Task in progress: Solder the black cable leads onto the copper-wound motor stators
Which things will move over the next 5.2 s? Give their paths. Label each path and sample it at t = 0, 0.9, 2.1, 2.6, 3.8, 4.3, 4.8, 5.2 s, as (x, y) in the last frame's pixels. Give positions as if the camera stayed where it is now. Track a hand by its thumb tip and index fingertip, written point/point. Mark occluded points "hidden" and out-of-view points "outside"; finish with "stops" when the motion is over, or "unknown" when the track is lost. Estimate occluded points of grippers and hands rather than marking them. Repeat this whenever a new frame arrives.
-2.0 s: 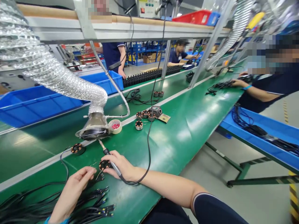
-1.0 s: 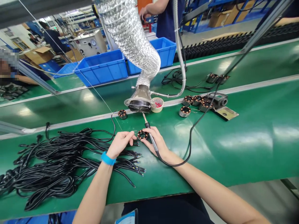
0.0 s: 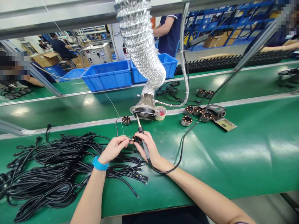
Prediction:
soldering iron: (144, 143) (136, 141) (151, 140) (150, 139) (154, 138) (153, 138) (137, 139) (135, 141)
copper-wound motor stator: (137, 139) (130, 140) (135, 140) (136, 140) (136, 140) (136, 140) (132, 141) (130, 142)
thin solder wire: (113, 105) (111, 101) (106, 106) (107, 108) (107, 108) (107, 108) (110, 108) (110, 108)
left hand: (129, 140)/(127, 148) (130, 142)/(132, 141) (128, 137)/(127, 140) (128, 137)/(127, 140) (128, 137)/(127, 140) (128, 137)/(127, 140) (129, 138)/(128, 141) (129, 139)/(128, 142)
right hand: (137, 144)/(135, 135) (129, 141)/(126, 134) (141, 136)/(137, 138) (140, 136)/(136, 138) (143, 134)/(139, 136) (143, 134)/(138, 136) (133, 138)/(127, 131) (132, 139)/(125, 133)

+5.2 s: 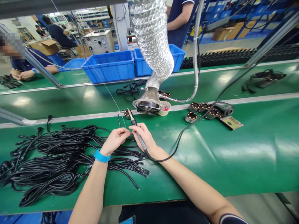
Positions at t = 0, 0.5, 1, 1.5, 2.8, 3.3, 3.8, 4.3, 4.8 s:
soldering iron: (139, 135) (140, 135) (143, 135) (157, 137) (162, 137) (159, 138) (161, 138) (161, 138) (146, 136)
copper-wound motor stator: (133, 136) (134, 136) (139, 135) stops
right hand: (135, 134)/(128, 127) (136, 134)/(130, 128) (138, 133)/(135, 125) (147, 131)/(143, 132) (151, 131)/(145, 135) (147, 133)/(142, 138) (150, 133)/(144, 137) (150, 132)/(144, 136) (139, 132)/(135, 128)

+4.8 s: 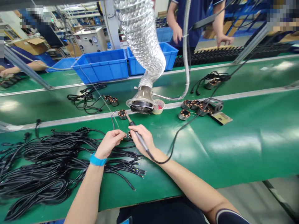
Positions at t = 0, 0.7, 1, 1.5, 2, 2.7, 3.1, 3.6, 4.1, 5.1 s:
soldering iron: (139, 136) (129, 136) (132, 138) (134, 138) (138, 134) (155, 147) (155, 147) (157, 145) stops
black power cable: (68, 135) (67, 136) (60, 137) (61, 137) (63, 136) (64, 135) stops
right hand: (132, 133)/(128, 129) (126, 137)/(119, 130) (129, 137)/(122, 132) (130, 138)/(124, 132) (133, 135)/(130, 128) (145, 142)/(139, 143) (143, 142)/(138, 143) (147, 140)/(141, 140) stops

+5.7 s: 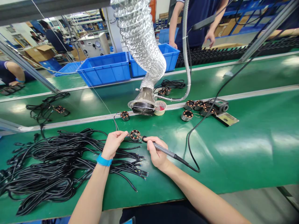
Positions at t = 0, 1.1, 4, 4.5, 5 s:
soldering iron: (160, 147) (211, 158) hidden (194, 145) (200, 149)
copper-wound motor stator: (135, 136) (138, 133) (124, 96) stops
black power cable: (72, 135) (77, 140) (123, 91) stops
black power cable: hidden hidden (74, 140) (85, 124) (83, 126)
thin solder wire: (103, 102) (132, 103) stops
left hand: (130, 131)/(128, 137) (137, 138)/(137, 131) (68, 143)/(74, 136) (74, 128)/(75, 122) (125, 142)/(130, 127)
right hand: (149, 141)/(144, 140) (202, 148)/(198, 144) unknown

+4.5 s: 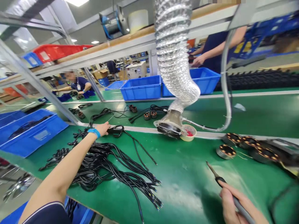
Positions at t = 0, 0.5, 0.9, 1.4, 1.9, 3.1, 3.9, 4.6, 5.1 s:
soldering iron: (232, 198) (242, 208) (237, 183) (224, 160) (200, 189) (193, 178) (194, 178) stops
copper-wound motor stator: (226, 151) (226, 151) (227, 154) (228, 159) (185, 176) (180, 169) stops
black power cable: (114, 131) (114, 132) (115, 133) (112, 139) stops
thin solder wire: (111, 118) (111, 118) (111, 118) (111, 118) (144, 117) (144, 121) stops
left hand: (108, 132)/(110, 127) (144, 159)/(152, 145) (156, 149)/(155, 148) (159, 160)/(157, 162) (164, 154)/(166, 156) (176, 158)/(174, 158) (178, 161)/(179, 162) (177, 157)/(177, 161) (168, 168)/(166, 169)
right hand: (224, 189)/(220, 182) (227, 191)/(222, 181) (231, 174)/(225, 162) (223, 161)/(216, 148) (199, 189)/(188, 181) (182, 179)/(184, 166) stops

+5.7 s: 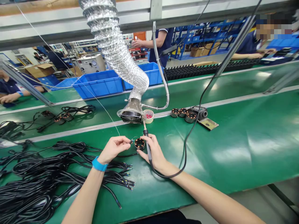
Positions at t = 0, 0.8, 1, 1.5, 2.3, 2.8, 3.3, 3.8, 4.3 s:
soldering iron: (148, 145) (139, 145) (139, 145) (139, 148) (156, 142) (158, 141) (155, 144) (157, 143) (157, 144)
left hand: (131, 146)/(131, 145) (132, 145)/(133, 146) (133, 148)/(134, 150) (133, 144)/(132, 147) (131, 138)/(132, 141) stops
right hand: (140, 150)/(141, 137) (133, 145)/(132, 138) (135, 145)/(131, 139) (137, 145)/(131, 140) (146, 138)/(142, 140) (148, 137)/(143, 138) (144, 140)/(140, 142) (147, 138)/(142, 141) (147, 139)/(142, 141)

